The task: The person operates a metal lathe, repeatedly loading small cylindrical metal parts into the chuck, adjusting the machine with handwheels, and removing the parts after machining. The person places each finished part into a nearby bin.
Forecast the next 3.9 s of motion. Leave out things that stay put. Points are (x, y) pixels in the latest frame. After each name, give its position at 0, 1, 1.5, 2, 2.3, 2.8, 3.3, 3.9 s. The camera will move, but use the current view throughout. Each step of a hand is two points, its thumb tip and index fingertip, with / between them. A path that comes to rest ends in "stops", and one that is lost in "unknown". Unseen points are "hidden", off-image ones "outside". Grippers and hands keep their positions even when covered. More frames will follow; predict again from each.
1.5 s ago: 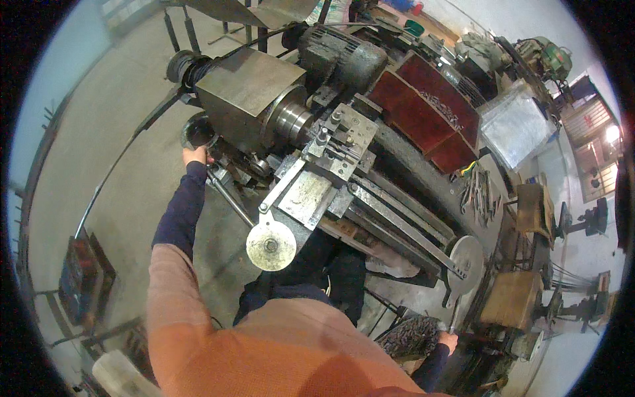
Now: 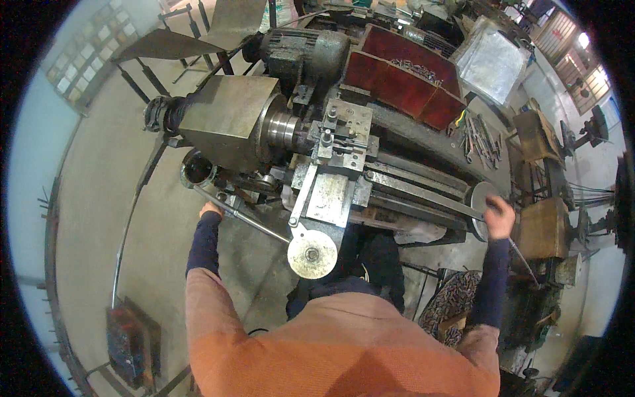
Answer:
small cylindrical metal part: hidden hidden (321, 169) (312, 144) (303, 135) (307, 136) hidden hidden
long curved steel chuck lever: (136, 197) (163, 210) (156, 224) (156, 224) (161, 221) (138, 213) (138, 198) (138, 198)
left hand: (222, 212)/(214, 209) (173, 243)/(161, 248) (309, 165)/(328, 173) (223, 186)/(219, 177) (157, 250)/(153, 253) (128, 243)/(126, 241) (159, 205)/(158, 201) (211, 209)/(206, 205)
right hand: (489, 210)/(489, 196) (309, 135)/(308, 122) (334, 194)/(320, 178) (321, 153)/(314, 141) (314, 145)/(314, 138) (315, 142)/(310, 135) (331, 148)/(321, 130) (503, 236)/(507, 227)

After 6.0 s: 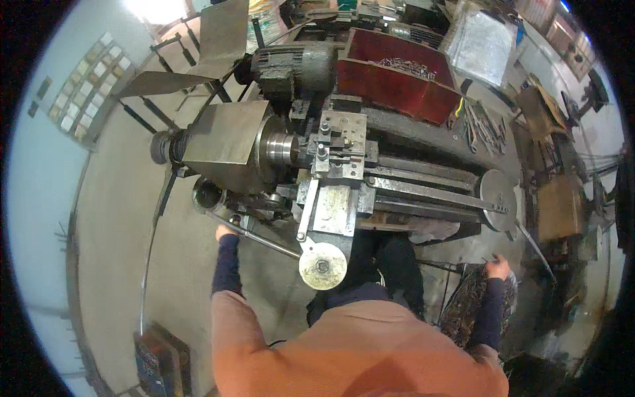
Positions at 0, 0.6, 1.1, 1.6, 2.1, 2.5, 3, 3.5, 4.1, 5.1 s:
small cylindrical metal part: hidden hidden hidden hidden (350, 212) (368, 224) (376, 221) (379, 212) hidden hidden
long curved steel chuck lever: (156, 220) (156, 220) (163, 234) (180, 238) stops
left hand: (240, 221)/(231, 225) (230, 228)/(223, 223) (156, 263)/(155, 270) (191, 269)/(180, 273) (340, 210)/(336, 214) (359, 219)/(367, 232) (367, 217)/(377, 233) (363, 214)/(371, 229) (262, 216)/(266, 215) (258, 211)/(255, 201)
right hand: (489, 263)/(496, 255) (433, 174)/(428, 151) (303, 162)/(302, 150) (310, 156)/(309, 148) (366, 239)/(360, 225) (385, 247)/(375, 233) (393, 246)/(381, 229) (399, 236)/(384, 219) (448, 133)/(445, 106) (480, 330)/(483, 327)

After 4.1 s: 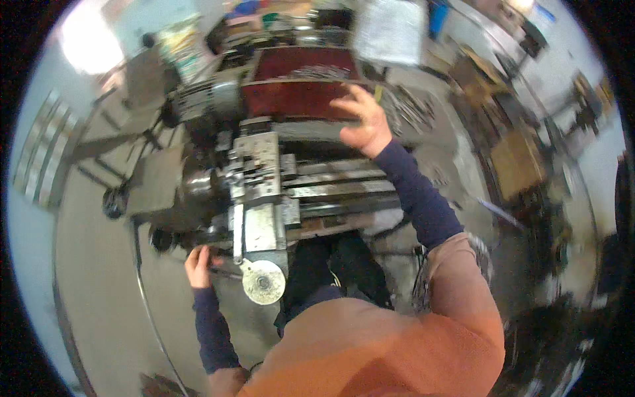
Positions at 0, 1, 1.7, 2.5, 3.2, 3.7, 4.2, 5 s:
small cylindrical metal part: hidden hidden hidden (334, 225) (307, 229) (304, 237) (301, 245) (302, 253)
left hand: (205, 248)/(210, 246) (207, 244)/(203, 236) (205, 245)/(201, 238) (299, 236)/(302, 229) (295, 229)/(310, 239) (295, 241)/(296, 246) (293, 254)/(297, 239) (300, 261)/(308, 248)
right hand: (350, 126)/(340, 102) (460, 302)/(463, 299) (460, 299)/(463, 293) (357, 257)/(338, 231) (330, 257)/(306, 237) (323, 265)/(302, 250) (322, 276)/(304, 252) (321, 280)/(306, 262)

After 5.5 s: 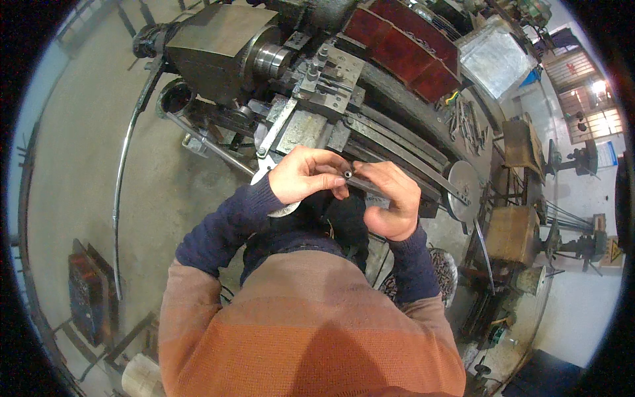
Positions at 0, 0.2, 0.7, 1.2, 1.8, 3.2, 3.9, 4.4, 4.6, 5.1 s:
small cylindrical metal part: (348, 174) (343, 174) (342, 176) (330, 169) hidden hidden hidden hidden hidden hidden
long curved steel chuck lever: (125, 145) (125, 145) (125, 145) (125, 145) (125, 145) (106, 126) (104, 136) stops
steel cross-slide lever with brass-colored disc: (217, 149) (217, 149) (217, 149) (217, 149) (217, 149) (217, 149) (217, 149) (226, 162) stops
steel carriage lever with gray disc: (483, 244) (483, 244) (483, 244) (483, 244) (483, 244) (483, 244) (478, 243) (471, 246) (464, 249) (459, 249)
left hand: (340, 181)/(350, 171) (339, 178)/(346, 172) (333, 182)/(343, 170) (323, 176)/(328, 164) (260, 139)/(264, 119) (104, 145)/(100, 137) (177, 141)/(175, 139) (189, 120)/(186, 120) stops
right hand: (366, 209)/(361, 169) (362, 207)/(351, 169) (362, 210)/(352, 172) (354, 204)/(338, 179) (315, 134)/(300, 125) (299, 82)/(295, 74) (473, 229)/(482, 220) (467, 262)/(471, 264) (459, 268)/(463, 273) (453, 270)/(457, 275)

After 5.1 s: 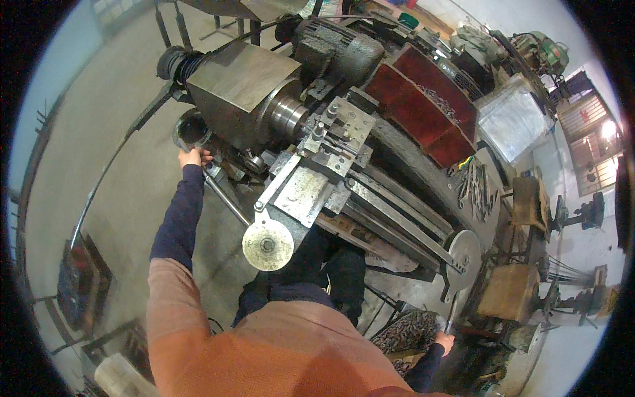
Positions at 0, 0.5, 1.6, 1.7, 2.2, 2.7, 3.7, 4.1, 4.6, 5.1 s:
steel cross-slide lever with brass-colored disc: (227, 201) (223, 203) (204, 215) (203, 217) (206, 216) (203, 221) (205, 225) (202, 229) stops
steel carriage lever with gray disc: (451, 313) (470, 301) (457, 314) (456, 314) (455, 313) (455, 311) (458, 309) (479, 294) (482, 305) (482, 305)
left hand: (199, 149)/(196, 148) (189, 147)/(188, 150) (151, 203)/(149, 205) (151, 205)/(149, 207) (152, 206)/(148, 205) (149, 211)/(147, 212) (149, 207)/(149, 209) (145, 211)/(142, 216) (198, 171)/(192, 163) (203, 171)/(200, 166)
right hand: (442, 332)/(445, 338) (471, 315)/(474, 317) (449, 335)/(451, 340) (448, 335)/(451, 340) (447, 335)/(450, 340) (446, 332)/(449, 338) (450, 331)/(453, 335) (482, 308)/(483, 310) (440, 318)/(451, 312) (459, 284)/(463, 274)

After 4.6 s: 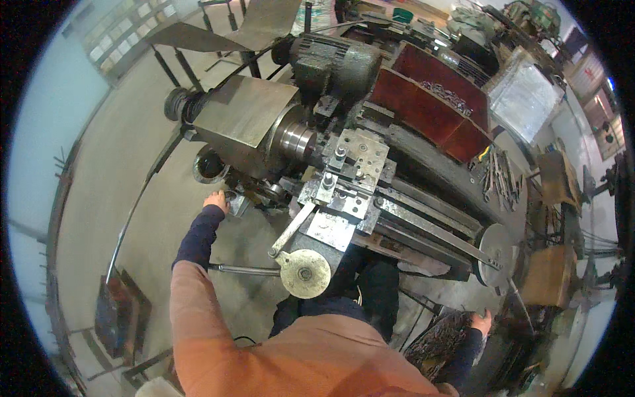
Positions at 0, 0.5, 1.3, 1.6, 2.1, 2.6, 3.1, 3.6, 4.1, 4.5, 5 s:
small cylindrical metal part: hidden hidden hidden (314, 150) (318, 201) (318, 181) (316, 155) hidden hidden hidden hidden
long curved steel chuck lever: (142, 191) (142, 191) (157, 204) (162, 215) (152, 228) (152, 228) (166, 209) (138, 189) (150, 207) (143, 209) (143, 209)
left hand: (225, 205)/(218, 198) (230, 204)/(226, 200) (151, 234)/(151, 244) (173, 245)/(163, 249) (316, 207)/(332, 215) (257, 215)/(258, 203) (160, 245)/(155, 236) (129, 205)/(128, 206) (145, 219)/(143, 219) (188, 201)/(188, 195) (224, 195)/(225, 193)
right hand: (478, 315)/(489, 308) (493, 283)/(496, 272) (314, 150)/(320, 141) (323, 158)/(317, 147) (335, 245)/(320, 220) (335, 192)/(323, 182) (325, 158)/(321, 150) (327, 151)/(336, 145) (324, 147)/(335, 142) (366, 151)/(356, 137) (494, 268)/(497, 256)

